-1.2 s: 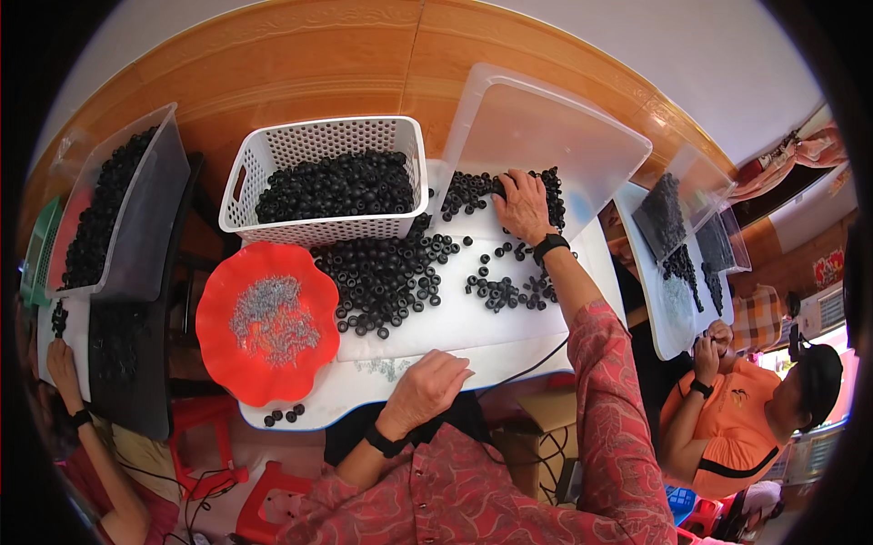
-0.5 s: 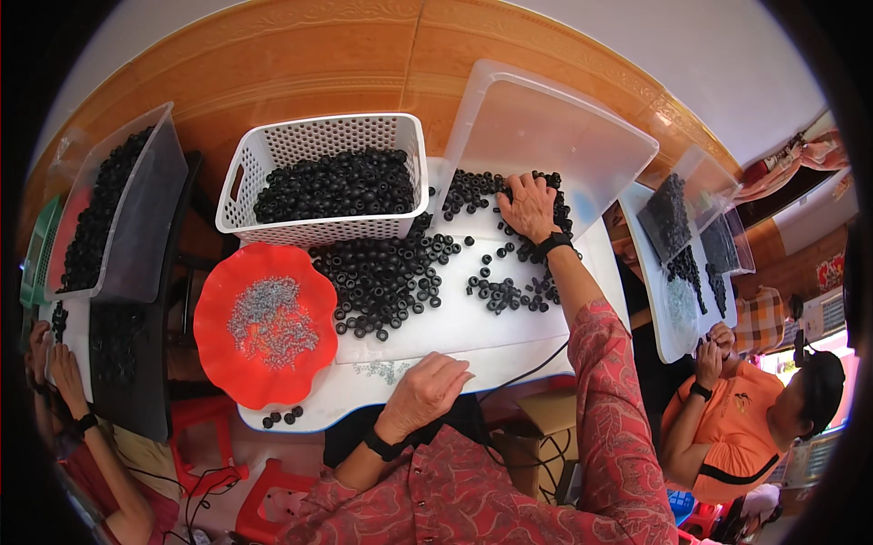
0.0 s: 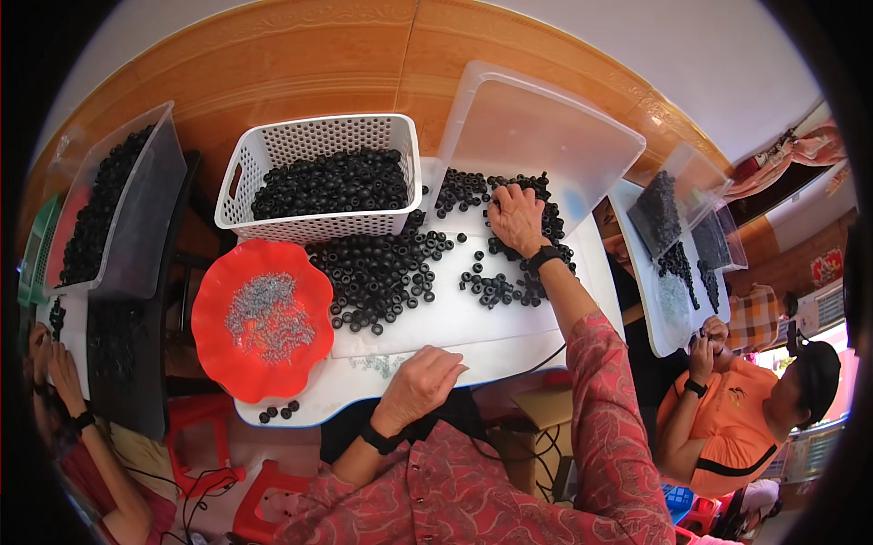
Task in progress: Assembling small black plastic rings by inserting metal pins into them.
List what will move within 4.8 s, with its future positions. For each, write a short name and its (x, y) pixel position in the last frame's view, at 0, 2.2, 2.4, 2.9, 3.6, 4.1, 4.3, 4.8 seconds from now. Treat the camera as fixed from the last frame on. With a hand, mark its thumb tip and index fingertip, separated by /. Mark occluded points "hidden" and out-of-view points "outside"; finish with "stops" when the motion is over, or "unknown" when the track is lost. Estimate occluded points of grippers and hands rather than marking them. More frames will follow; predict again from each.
bunch of black plastic rings: (537, 222) (523, 250) (523, 249) (520, 257) (521, 263) stops
right hand: (493, 207)/(497, 199) (493, 234)/(485, 224) (496, 223)/(484, 207) (484, 240)/(478, 238) (465, 269)/(465, 267) (530, 333)/(544, 324) (519, 359)/(529, 350) (465, 361)/(476, 338)

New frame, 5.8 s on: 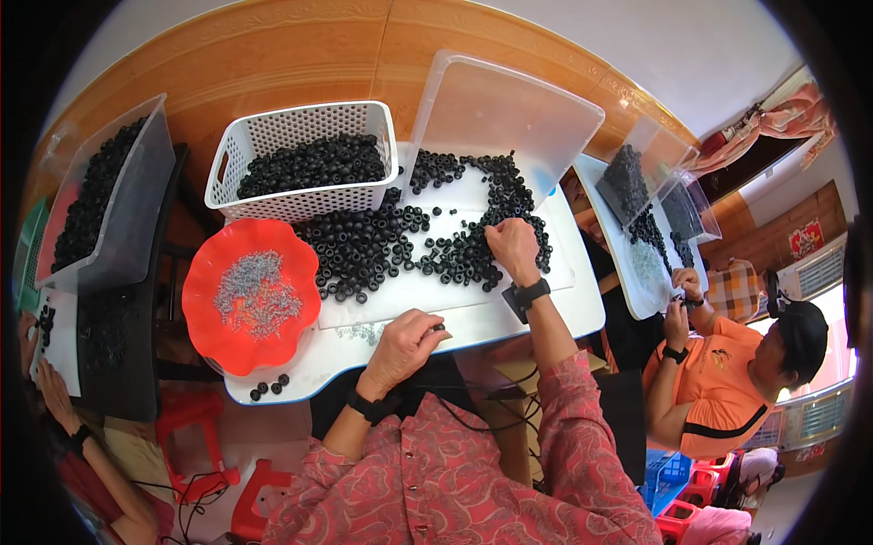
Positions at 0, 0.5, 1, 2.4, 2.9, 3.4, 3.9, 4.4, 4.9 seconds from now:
right hand: (493, 228)/(498, 238) (512, 260)/(516, 262) (542, 330)/(543, 328) (518, 258)/(513, 252) (501, 167)/(504, 156) (486, 172)/(495, 169) (486, 196)/(492, 193) (483, 214)/(486, 211) (479, 228)/(483, 230)

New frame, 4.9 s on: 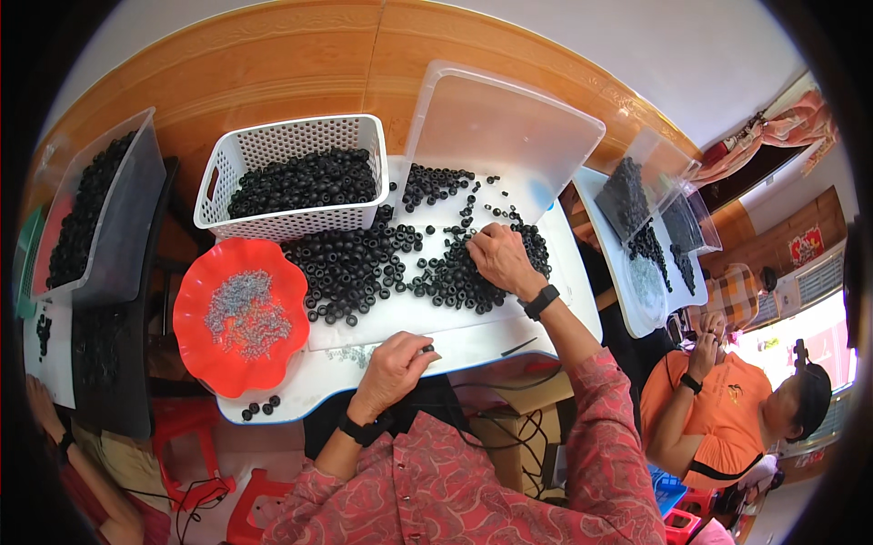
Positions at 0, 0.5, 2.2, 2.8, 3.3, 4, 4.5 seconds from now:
right hand: (474, 245)/(478, 247) (496, 184)/(495, 177) (461, 242)/(460, 236) (503, 210)/(496, 197) (498, 234)/(481, 228) (460, 227)/(455, 224) (451, 244)/(446, 240)

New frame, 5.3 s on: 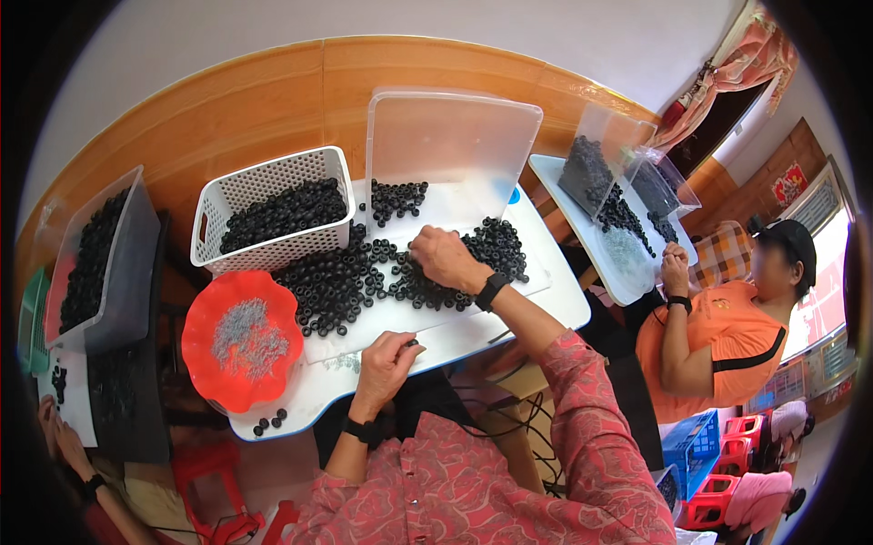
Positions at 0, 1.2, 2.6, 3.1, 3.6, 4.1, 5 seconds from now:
black plastic ring: (412, 343) (412, 337) (382, 381) (380, 386) (372, 383) (372, 383) (382, 379)
left hand: (418, 347)/(413, 337) (416, 342)/(412, 330) (371, 382)/(379, 371) (370, 388)/(378, 377) (359, 384)/(370, 374) (361, 384)/(370, 373) (370, 382)/(379, 368)
right hand: (418, 254)/(421, 252) (444, 247)/(422, 239) (396, 389)/(388, 376) (395, 383)/(391, 376) (387, 354)/(383, 347) (387, 352)/(387, 348) (395, 381)/(389, 358)

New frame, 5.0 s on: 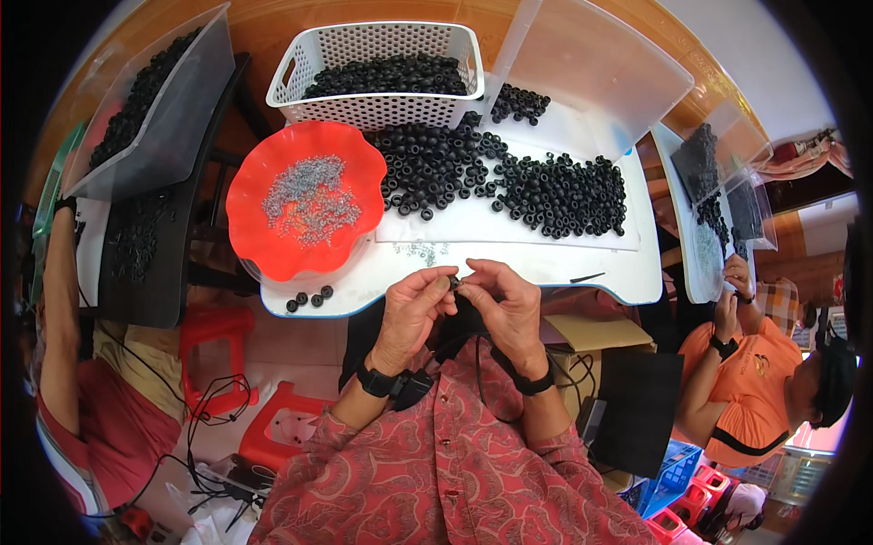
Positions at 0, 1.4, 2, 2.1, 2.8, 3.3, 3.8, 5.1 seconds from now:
black plastic ring: (453, 282) (467, 283) (468, 286) (468, 286) (473, 280) (483, 274) stops
small black plastic ring: hidden hidden hidden hidden (519, 245) (498, 258) (500, 265) (497, 270)
left hand: (439, 281)/(452, 269) (454, 276)/(470, 272) (458, 279)/(471, 276) (458, 280)/(471, 276) (462, 274)/(478, 270) (470, 268)/(487, 259) stops
right hand: (468, 288)/(471, 261) (488, 274)/(490, 261) (535, 231)/(539, 229) (535, 231)/(539, 229) (517, 249)/(523, 245) (500, 265)/(502, 249) (501, 272)/(498, 259) (495, 276)/(497, 267)

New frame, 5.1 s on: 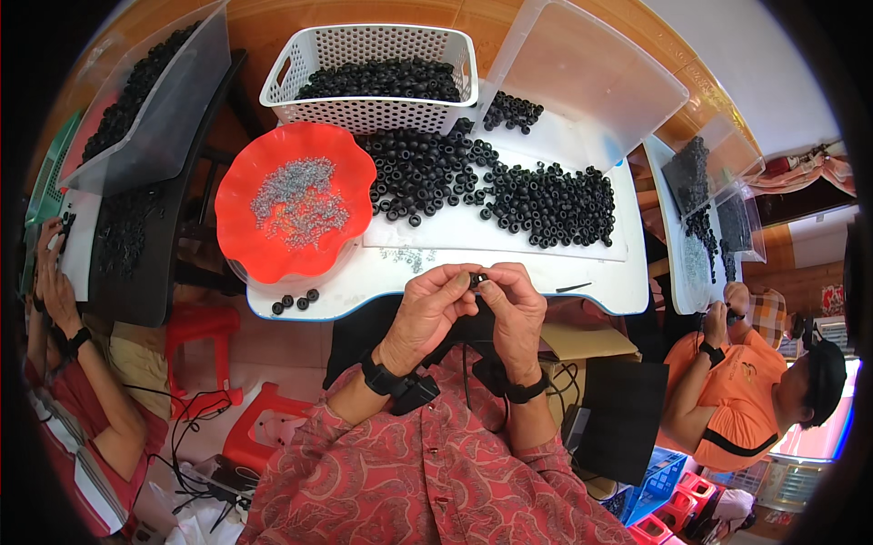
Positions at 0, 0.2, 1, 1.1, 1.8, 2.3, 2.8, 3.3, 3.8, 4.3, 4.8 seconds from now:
black plastic ring: (473, 281) (473, 281) (471, 286) (470, 286) (464, 296) (468, 298) (472, 299) (450, 277) (433, 210) hidden hidden
left hand: (460, 274)/(477, 266) (459, 278)/(475, 266) (456, 282)/(465, 277) (456, 284)/(464, 277) (454, 289)/(463, 280) (464, 300)/(472, 296) (463, 296)/(473, 290) (434, 267)/(458, 264) (419, 192)/(440, 202) (379, 61)/(390, 77) (462, 200)/(464, 199)
right hand: (481, 284)/(483, 275) (480, 284)/(482, 275) (481, 291)/(484, 282) (480, 293)/(482, 283) (475, 299)/(474, 291) (475, 308)/(473, 301) (485, 301)/(483, 292) (485, 297)/(481, 289) (478, 302)/(474, 294) (483, 296)/(481, 287) (482, 288)/(481, 281)

